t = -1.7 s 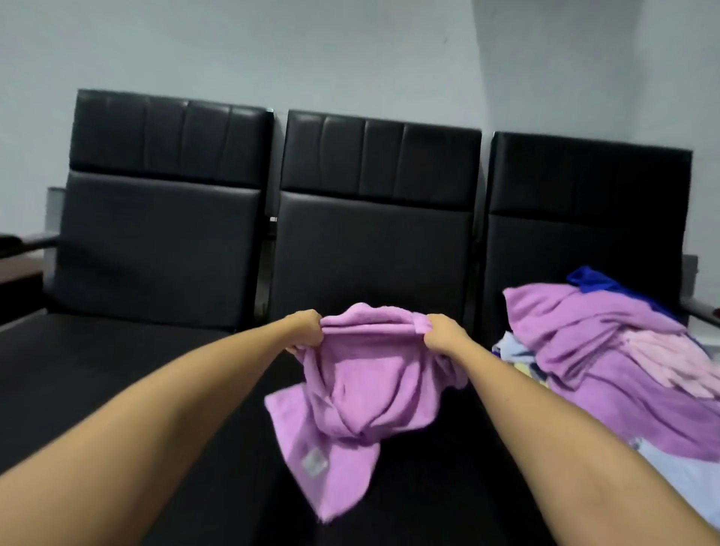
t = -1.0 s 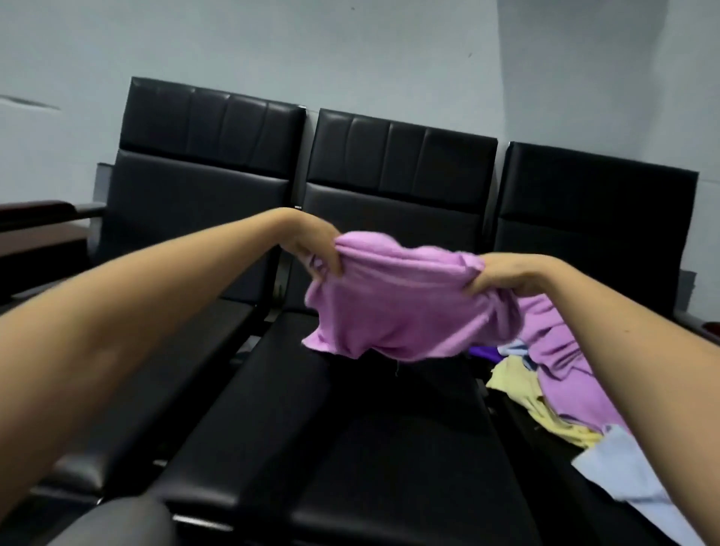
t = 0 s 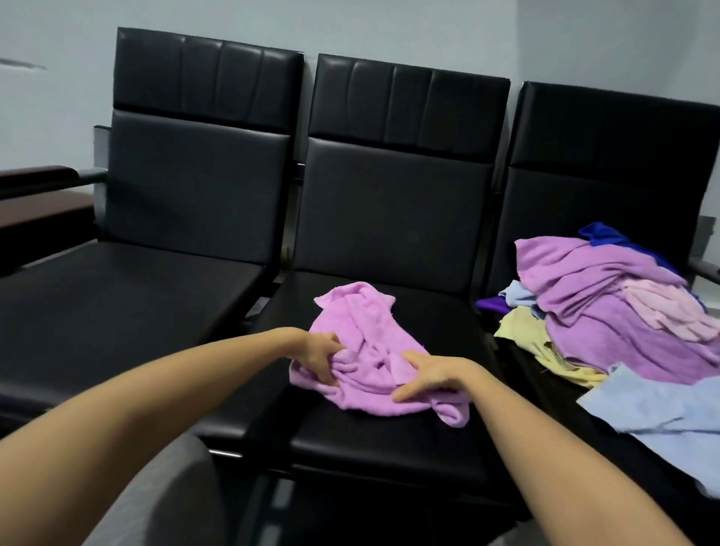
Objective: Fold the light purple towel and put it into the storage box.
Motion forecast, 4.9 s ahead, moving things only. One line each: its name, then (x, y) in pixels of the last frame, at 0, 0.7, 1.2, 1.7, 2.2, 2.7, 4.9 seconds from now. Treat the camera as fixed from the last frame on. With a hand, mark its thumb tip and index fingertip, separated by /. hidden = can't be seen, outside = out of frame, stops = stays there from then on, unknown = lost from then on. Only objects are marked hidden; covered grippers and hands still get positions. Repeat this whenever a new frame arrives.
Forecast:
light purple towel: (371, 355) (407, 330) (409, 214) (390, 376) (382, 368) (372, 385) (397, 279)
left hand: (329, 381)/(334, 367) (350, 333)/(359, 334) (368, 171)/(370, 165) unknown
right hand: (397, 400)/(399, 366) (444, 332)/(438, 329) (469, 172)/(470, 167) (439, 375)/(443, 386) (459, 307)/(451, 313) (435, 321)/(414, 305) (491, 227)/(480, 221)

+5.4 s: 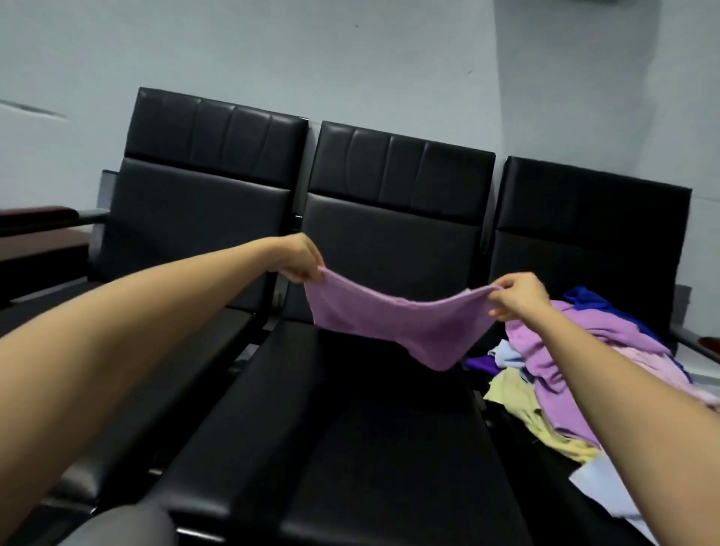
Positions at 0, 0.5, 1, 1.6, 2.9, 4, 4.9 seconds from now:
light purple towel: (399, 321) (374, 428) (368, 405) (367, 414) (373, 383) (394, 395) outside
left hand: (312, 284)/(318, 283) (274, 382)/(282, 382) (331, 355)/(339, 336) (385, 394)/(367, 385) (340, 384)/(334, 386) (373, 379)/(377, 381) outside
right hand: (495, 304)/(488, 302) (479, 436)/(479, 432) (442, 381)/(442, 355) (416, 397)/(415, 394) (410, 404)/(412, 402) (427, 397)/(425, 397) outside

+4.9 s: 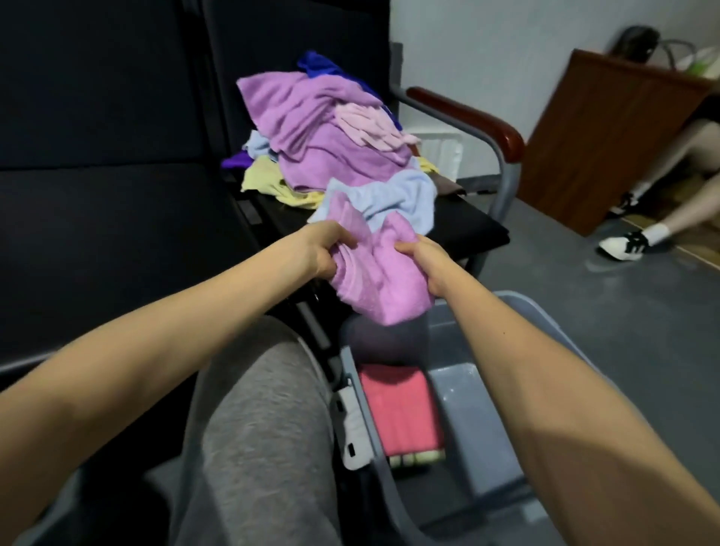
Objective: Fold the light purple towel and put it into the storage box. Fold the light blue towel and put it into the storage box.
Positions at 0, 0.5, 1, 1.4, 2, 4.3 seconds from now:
light purple towel: (379, 268) (426, 375) (405, 393) stops
light blue towel: (388, 203) (388, 203) (388, 203) (388, 203) (396, 208) (138, 136)
right hand: (393, 249)/(388, 237) (447, 360)/(446, 356) (425, 344)/(425, 351) (395, 257)/(394, 278) (374, 244)/(384, 207) (148, 148)/(170, 149)

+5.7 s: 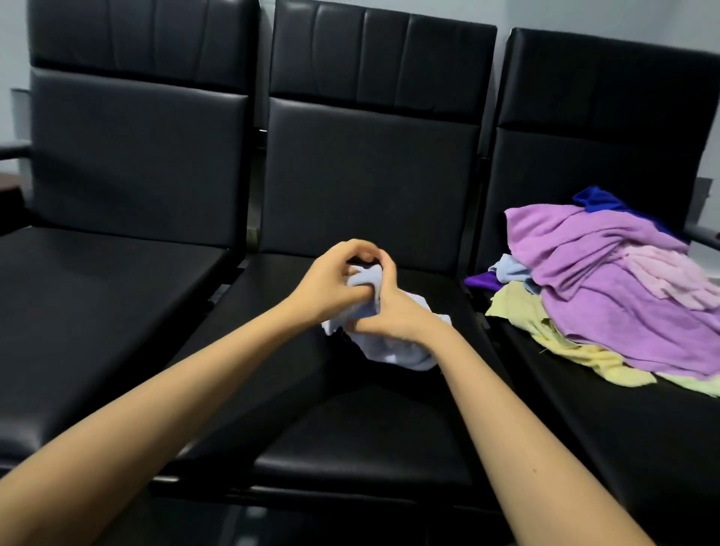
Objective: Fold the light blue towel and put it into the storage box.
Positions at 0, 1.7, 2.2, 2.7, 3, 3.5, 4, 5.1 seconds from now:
light blue towel: (388, 332) (381, 324) (376, 314) (372, 305) (380, 202) (379, 283) (352, 335) (358, 365)
left hand: (369, 286)/(380, 255) (335, 306)/(340, 303) unknown
right hand: (354, 312)/(363, 255) (431, 329)/(425, 332) unknown

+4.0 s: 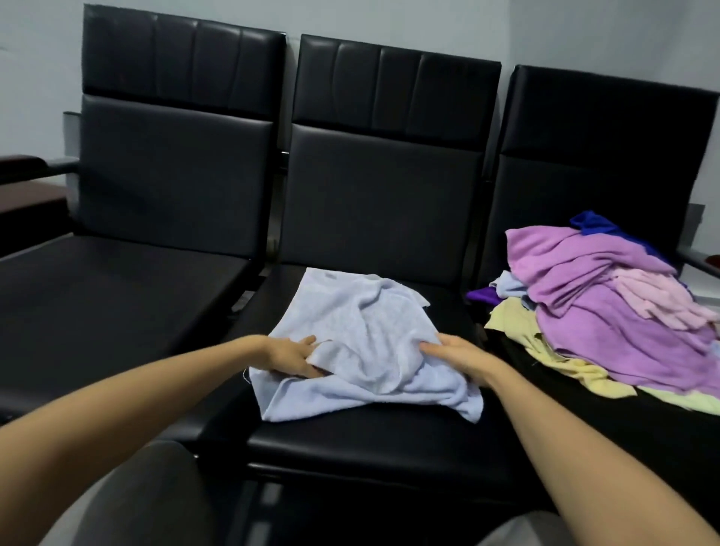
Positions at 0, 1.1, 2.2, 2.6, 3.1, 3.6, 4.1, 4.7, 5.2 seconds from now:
light blue towel: (362, 343) (367, 370) (359, 376) (360, 369) (363, 364) (378, 224) (364, 351) (364, 331) (361, 356)
left hand: (330, 381)/(332, 349) (307, 275)/(300, 285) (305, 296)/(301, 294) (300, 289)/(301, 286) (313, 270)/(309, 274) (302, 176)/(307, 177) (276, 315)/(282, 314) (365, 326)/(374, 313) (385, 349)/(367, 345)
right hand: (414, 352)/(412, 355) (434, 285)/(433, 298) (431, 317)/(428, 310) (452, 297)/(444, 299) (444, 273)/(441, 268) (482, 205)/(464, 198) (470, 343)/(466, 345) (419, 317)/(419, 302) (412, 334)/(415, 336)

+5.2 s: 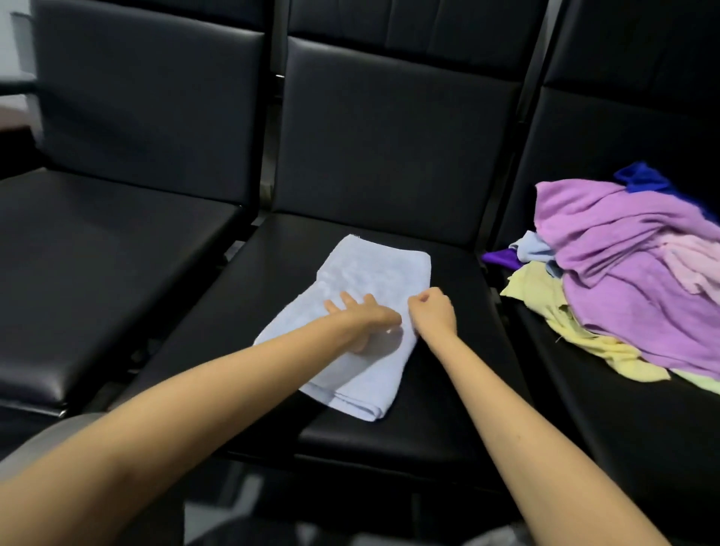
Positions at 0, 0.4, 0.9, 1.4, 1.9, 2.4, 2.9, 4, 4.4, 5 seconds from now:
light blue towel: (360, 321) (351, 324) (382, 259) (372, 276) (365, 293) (363, 301) (381, 308) outside outside outside
left hand: (388, 315)/(368, 308) (328, 292)/(318, 289) (343, 214)/(346, 209) (328, 281)/(317, 285) (331, 285)/(310, 284) (340, 272)/(327, 273) (362, 276)/(358, 278) outside/(714, 481) unknown
right hand: (419, 299)/(422, 301) (419, 322)/(419, 323) (444, 235)/(444, 227) (427, 303)/(427, 314) (419, 317)/(416, 317) (394, 282)/(406, 291) (426, 289)/(427, 283) outside outside outside

